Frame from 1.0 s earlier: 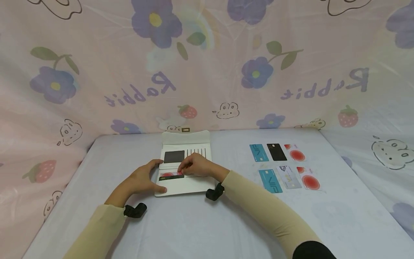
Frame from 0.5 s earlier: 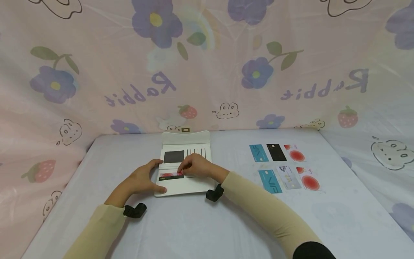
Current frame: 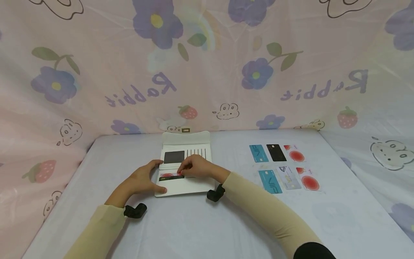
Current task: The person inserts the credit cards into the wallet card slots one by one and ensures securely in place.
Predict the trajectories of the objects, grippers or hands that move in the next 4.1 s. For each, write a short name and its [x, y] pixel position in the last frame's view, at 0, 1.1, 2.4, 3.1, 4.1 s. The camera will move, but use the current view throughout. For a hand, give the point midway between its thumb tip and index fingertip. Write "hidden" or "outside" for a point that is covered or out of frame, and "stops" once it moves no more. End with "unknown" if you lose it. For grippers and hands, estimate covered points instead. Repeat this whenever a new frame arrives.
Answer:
right hand: [181, 174] [201, 167] [253, 172] [264, 179] [265, 180]

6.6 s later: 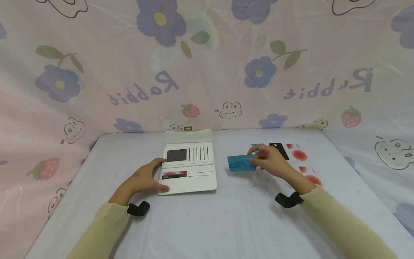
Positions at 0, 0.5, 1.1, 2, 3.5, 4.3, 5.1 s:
blue VIP card: [242, 163] [227, 160] [209, 160] [203, 160] [201, 164] stops
right hand: [252, 158] [239, 159] [222, 159] [215, 161] [211, 163] stops

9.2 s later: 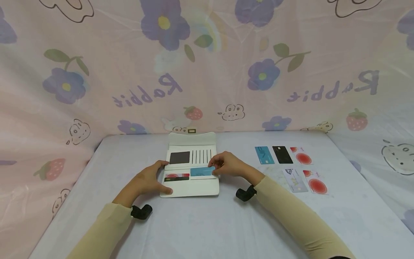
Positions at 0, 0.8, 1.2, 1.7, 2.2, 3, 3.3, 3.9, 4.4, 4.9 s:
right hand: [212, 172] [210, 172] [207, 174] [205, 175] [206, 175] [224, 170] [237, 170] [261, 171] [280, 177] [290, 179]

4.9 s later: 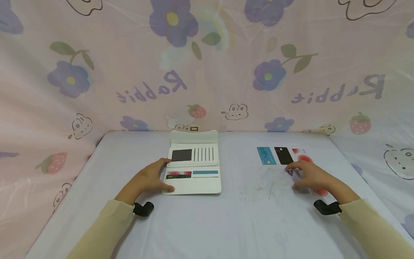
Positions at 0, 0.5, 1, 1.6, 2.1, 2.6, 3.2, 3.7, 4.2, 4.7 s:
pale lavender card: [297, 181] [297, 181] [297, 181] [297, 181] [300, 180] [299, 181] [288, 176] [274, 170] [265, 167] [254, 167]
right hand: [292, 180] [293, 182] [293, 182] [294, 180] [299, 172] [305, 172] [293, 166] [283, 161] [276, 161] [266, 163]

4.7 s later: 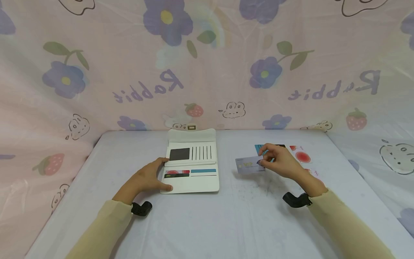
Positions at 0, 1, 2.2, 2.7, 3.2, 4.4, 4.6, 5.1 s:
pale lavender card: [250, 165] [228, 159] [206, 163] [205, 165] [204, 166] stops
right hand: [263, 161] [239, 158] [217, 164] [216, 165] [215, 167] stops

